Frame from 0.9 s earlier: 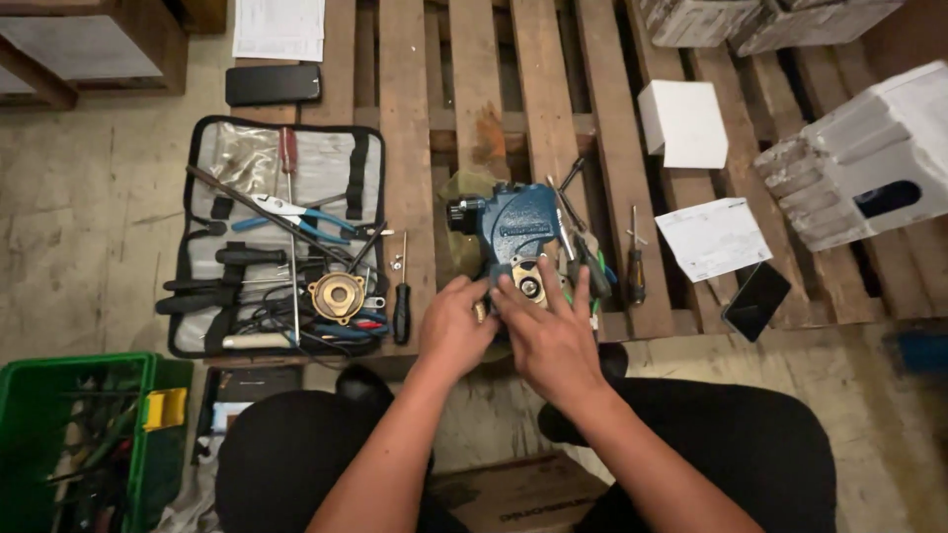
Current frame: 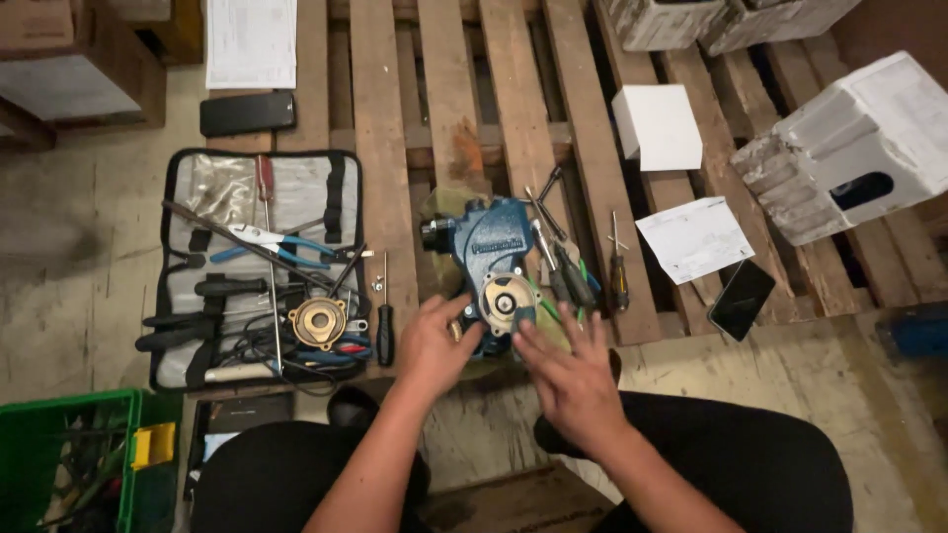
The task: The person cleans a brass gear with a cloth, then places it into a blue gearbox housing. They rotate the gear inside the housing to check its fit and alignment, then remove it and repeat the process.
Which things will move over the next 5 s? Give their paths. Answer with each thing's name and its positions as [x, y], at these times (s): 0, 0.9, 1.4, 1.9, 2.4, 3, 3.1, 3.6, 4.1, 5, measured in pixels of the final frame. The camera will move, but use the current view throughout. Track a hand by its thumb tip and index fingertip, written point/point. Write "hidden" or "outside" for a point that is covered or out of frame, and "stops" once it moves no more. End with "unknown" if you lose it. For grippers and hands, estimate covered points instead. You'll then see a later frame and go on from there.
brass gear: [456, 329] [455, 324] [434, 315] [423, 307] [428, 300] [478, 313] [482, 316] [446, 266] [468, 279] [496, 283]
small dark abrasive cloth: [524, 317] [532, 277] [622, 300] [569, 327] [586, 295] hidden hidden hidden hidden hidden
left hand: [478, 330]/[471, 299] [482, 330]/[469, 295] [467, 313]/[436, 273] [455, 300]/[437, 270] [423, 281]/[445, 244] [452, 267]/[514, 255] [450, 274]/[515, 263] [448, 270]/[447, 249] [456, 283]/[460, 267] [495, 303]/[486, 276]
right hand: [535, 355]/[513, 328] [522, 324]/[519, 297] [640, 293]/[638, 293] [560, 334]/[559, 326] [572, 300]/[581, 310] [489, 355]/[490, 310] [485, 349]/[483, 310] [513, 283]/[510, 271] [511, 311]/[509, 296] [518, 289]/[514, 269]

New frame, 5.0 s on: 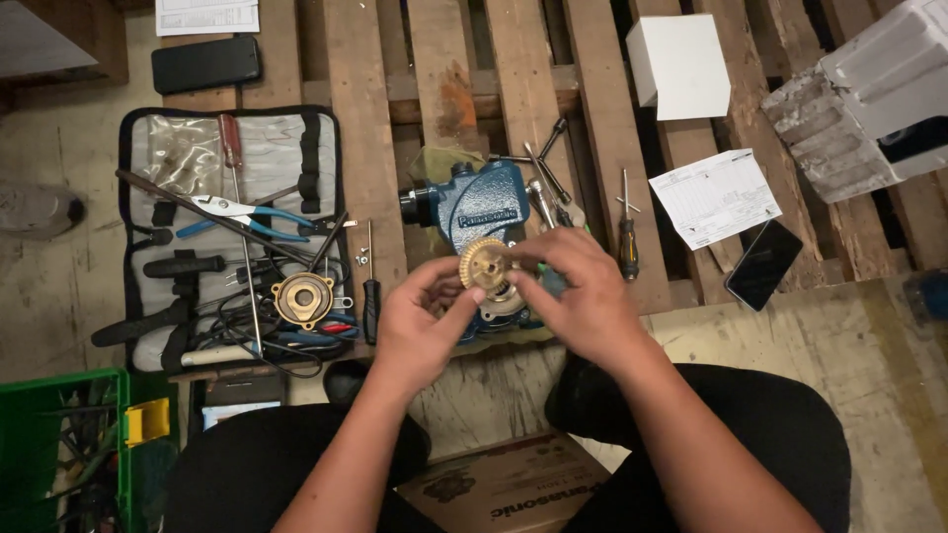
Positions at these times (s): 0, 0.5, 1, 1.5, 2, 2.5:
brass gear: [486, 266] [503, 272] [494, 280] stops
socket driver with dark handle: [545, 212] [545, 212] [545, 212] [545, 212] [545, 212] [535, 237]
left hand: [485, 290]/[475, 258] [485, 298]/[478, 264] [450, 277]/[436, 261] [484, 288]/[446, 255] [482, 284]/[453, 255] [442, 288]/[436, 280]
right hand: [510, 274]/[506, 252] [517, 277]/[515, 258] [499, 289]/[500, 274] [522, 274]/[530, 251] [512, 271]/[522, 257] [546, 246]/[551, 246]

